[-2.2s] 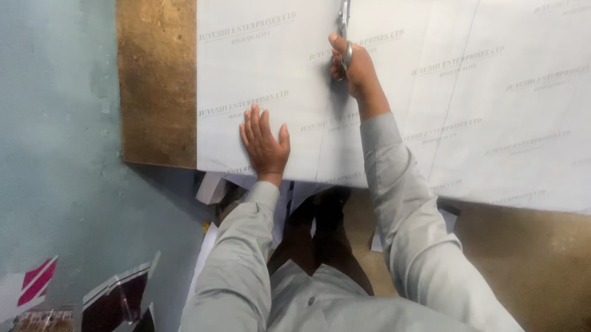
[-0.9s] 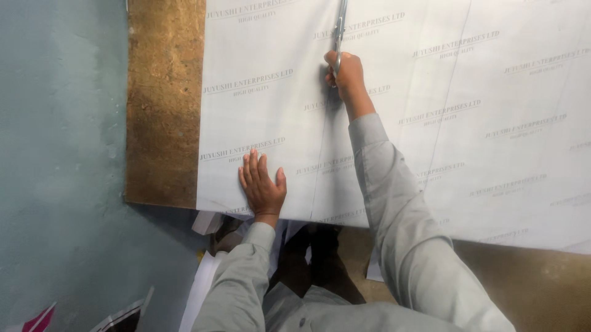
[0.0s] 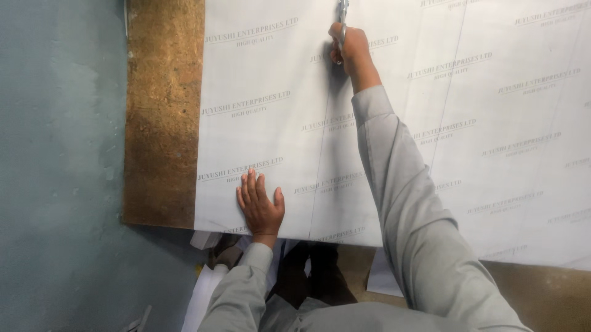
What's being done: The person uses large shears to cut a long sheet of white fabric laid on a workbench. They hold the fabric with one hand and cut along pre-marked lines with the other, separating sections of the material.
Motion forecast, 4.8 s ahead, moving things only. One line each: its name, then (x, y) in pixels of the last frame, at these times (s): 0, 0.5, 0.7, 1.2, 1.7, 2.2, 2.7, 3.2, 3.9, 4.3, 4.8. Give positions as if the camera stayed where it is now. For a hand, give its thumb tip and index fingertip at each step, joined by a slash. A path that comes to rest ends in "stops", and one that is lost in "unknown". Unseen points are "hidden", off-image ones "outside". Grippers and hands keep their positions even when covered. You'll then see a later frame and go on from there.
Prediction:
large metal shears: (342, 18) (343, 10) (344, 7) (344, 9) (337, 184) (401, 311) (443, 325) (413, 314) (404, 297) (406, 294) (405, 291)
white printed fabric sheet: (399, 127) (399, 127) (399, 127) (399, 127) (399, 127) (399, 127) (400, 203) (402, 209) (427, 241) (430, 246) (432, 250)
left hand: (278, 188)/(262, 175) (277, 188)/(262, 175) (278, 188)/(262, 175) (278, 187)/(262, 174) (279, 193)/(264, 181) (367, 268)/(369, 266) (374, 222)/(382, 222) (374, 229)/(382, 230) (391, 272)/(403, 269) (394, 274)/(407, 275) (396, 277)/(408, 282)
right hand: (334, 35)/(339, 40) (335, 23)/(340, 28) (334, 22)/(341, 26) (335, 24)/(340, 29) (333, 214)/(335, 217) outside outside outside (397, 328)/(394, 322) (397, 322)/(395, 315) (397, 320)/(396, 318)

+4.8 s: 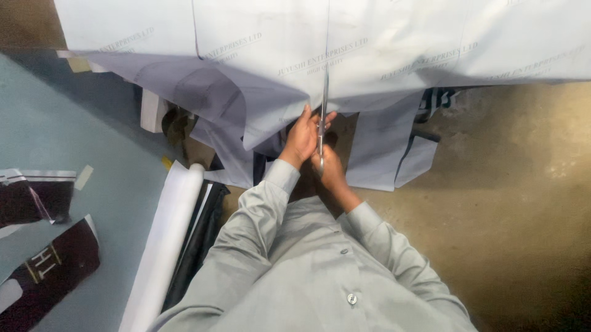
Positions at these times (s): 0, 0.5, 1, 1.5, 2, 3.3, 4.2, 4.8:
large metal shears: (322, 124) (321, 122) (324, 91) (327, 55) (329, 6) outside outside outside
white printed fabric sheet: (328, 44) (328, 41) (330, 40) (334, 39) (337, 30) outside stops
left hand: (307, 104)/(321, 110) (306, 104)/(324, 104) (311, 106)/(323, 104) (307, 105)/(321, 102) (305, 106)/(319, 104) (338, 46)/(333, 21) (335, 43)/(340, 9) (334, 40)/(341, 4)
right hand: (311, 153)/(314, 155) (311, 145)/(313, 151) (315, 117)/(318, 124) (319, 88)/(321, 96) (322, 42)/(321, 51) outside/(325, 8) outside outside

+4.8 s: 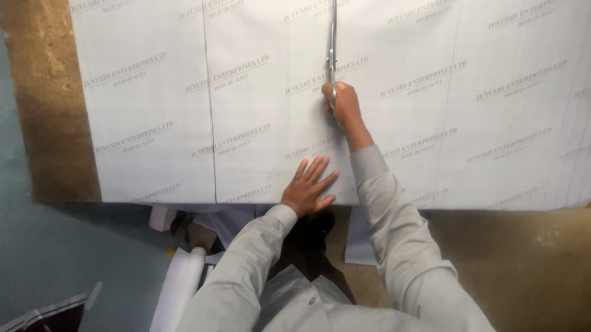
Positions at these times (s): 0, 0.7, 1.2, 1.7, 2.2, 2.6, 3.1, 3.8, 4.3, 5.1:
large metal shears: (331, 59) (333, 0) outside outside outside (330, 1) (366, 183) (467, 268) (446, 273) (433, 256)
white printed fabric sheet: (332, 101) (332, 101) (332, 101) (332, 101) (332, 101) (332, 101) (332, 101) (344, 151) (356, 164) (370, 185)
left hand: (335, 196)/(339, 171) (335, 194)/(339, 169) (335, 190)/(338, 165) (334, 191)/(338, 165) (333, 190)/(337, 165) (333, 193)/(336, 169) (340, 186)/(340, 172) (392, 181)/(396, 178) (396, 195)/(407, 199) (414, 225)/(424, 225)
right hand: (325, 92)/(325, 96) (326, 36)/(325, 41) outside outside outside (323, 36)/(326, 47) (364, 212)/(366, 210) (461, 295)/(460, 296) (446, 305)/(443, 304) (429, 285)/(427, 284)

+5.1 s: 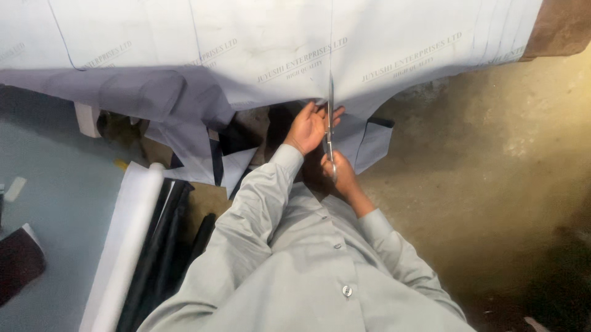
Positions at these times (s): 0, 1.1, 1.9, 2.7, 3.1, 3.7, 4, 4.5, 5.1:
large metal shears: (330, 133) (330, 113) (332, 73) (332, 43) (333, 16) outside outside outside outside
white printed fabric sheet: (254, 48) (253, 36) (254, 32) (251, 18) (249, 12) (247, 3) (247, 3) outside outside
left hand: (314, 101)/(322, 98) (314, 101)/(324, 98) (315, 101)/(322, 101) (313, 100)/(325, 99) (312, 99)/(325, 101) (311, 99)/(321, 103) (307, 95)/(318, 102) outside outside
right hand: (322, 162)/(322, 163) (320, 139)/(322, 144) (322, 108)/(323, 113) (324, 81)/(326, 90) (322, 57)/(324, 67) (323, 27)/(325, 38) (324, 21)/(327, 34) outside/(332, 8) outside

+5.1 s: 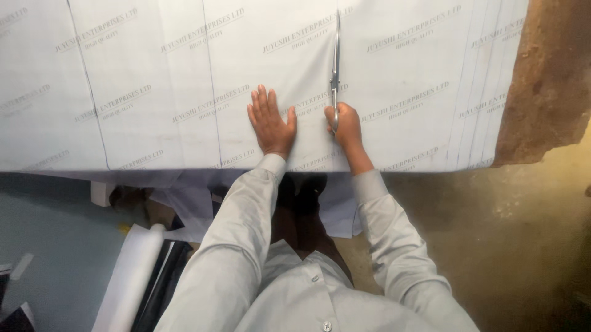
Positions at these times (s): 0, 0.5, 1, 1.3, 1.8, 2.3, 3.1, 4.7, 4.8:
large metal shears: (335, 79) (336, 58) (337, 23) (338, 3) outside outside outside outside outside
white printed fabric sheet: (249, 87) (249, 87) (249, 87) (249, 87) (249, 87) (249, 87) (249, 87) outside outside
left hand: (293, 108)/(273, 91) (293, 108)/(272, 90) (293, 109)/(272, 91) (293, 109)/(272, 91) (294, 109)/(272, 89) (294, 108)/(273, 88) (292, 106)/(271, 83) outside outside
right hand: (328, 110)/(330, 118) (329, 91)/(330, 100) (328, 60)/(329, 71) (329, 40)/(330, 49) (331, 1)/(330, 9) outside outside outside outside

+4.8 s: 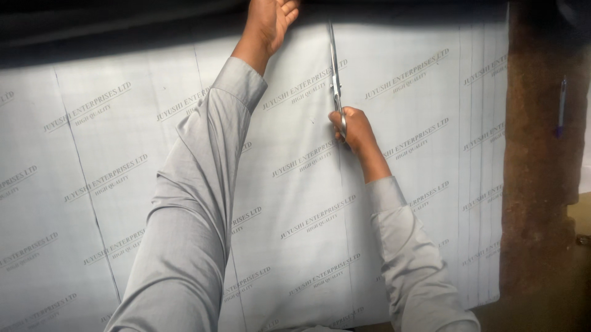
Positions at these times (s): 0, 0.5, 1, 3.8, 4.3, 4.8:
large metal shears: (336, 85) (334, 85) (332, 78) (178, 107) (177, 106) (218, 151)
white printed fabric sheet: (254, 180) (255, 182) (255, 185) (224, 193) stops
right hand: (332, 118)/(340, 124) (332, 117)/(342, 122) (332, 111)/(341, 114) (179, 138)/(188, 148) (180, 137)/(188, 145) (228, 186)/(236, 194)

